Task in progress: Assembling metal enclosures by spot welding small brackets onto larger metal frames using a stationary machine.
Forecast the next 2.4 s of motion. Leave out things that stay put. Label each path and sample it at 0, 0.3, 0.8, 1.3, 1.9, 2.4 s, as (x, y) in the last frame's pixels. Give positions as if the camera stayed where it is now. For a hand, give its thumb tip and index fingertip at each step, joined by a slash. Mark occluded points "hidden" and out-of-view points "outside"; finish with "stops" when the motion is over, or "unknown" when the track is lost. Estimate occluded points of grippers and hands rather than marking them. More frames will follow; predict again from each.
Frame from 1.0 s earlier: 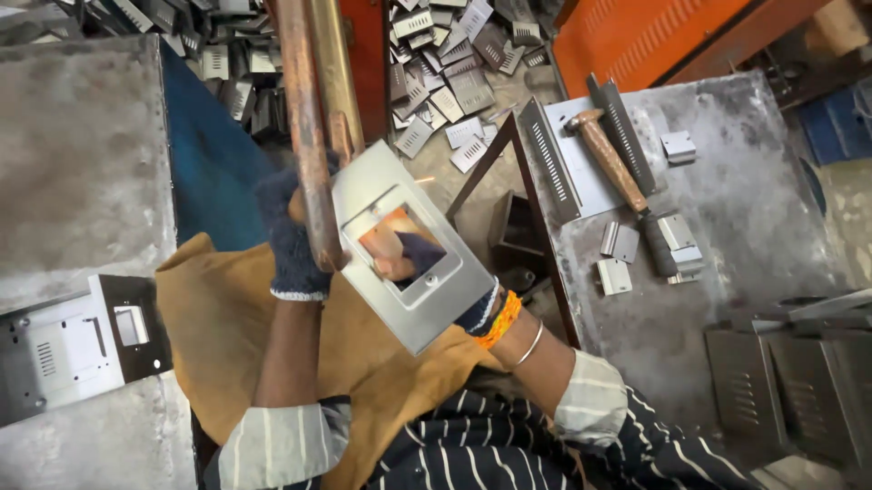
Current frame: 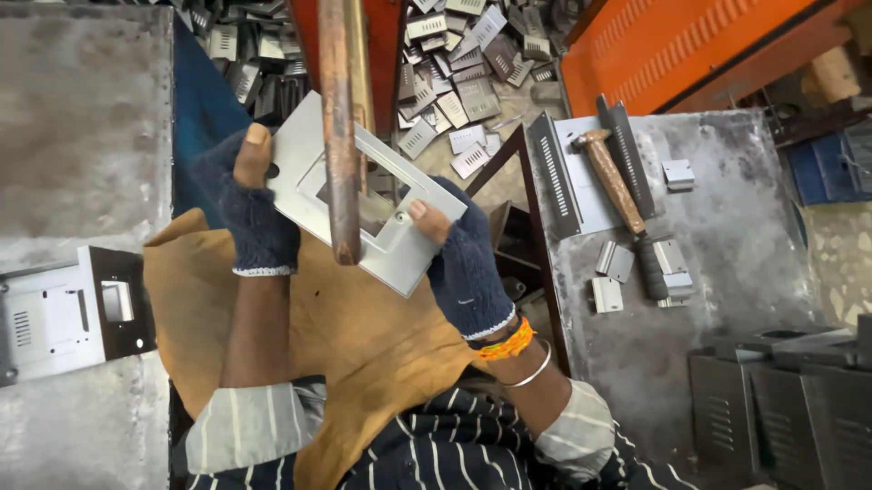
grey metal enclosure with rectangular window: (365, 195) (366, 204) (382, 187) (397, 210) (448, 337) (514, 287)
left hand: (260, 129)/(270, 174) (266, 148)/(275, 186) (283, 154)/(292, 181) (267, 188)/(305, 191) (309, 300)/(344, 253) (451, 228)/(463, 256)
right hand: (418, 211)/(412, 200) (414, 222)/(407, 213) (436, 207)/(426, 191) (465, 203)/(440, 193) (510, 293)/(493, 283) (591, 260)/(571, 258)

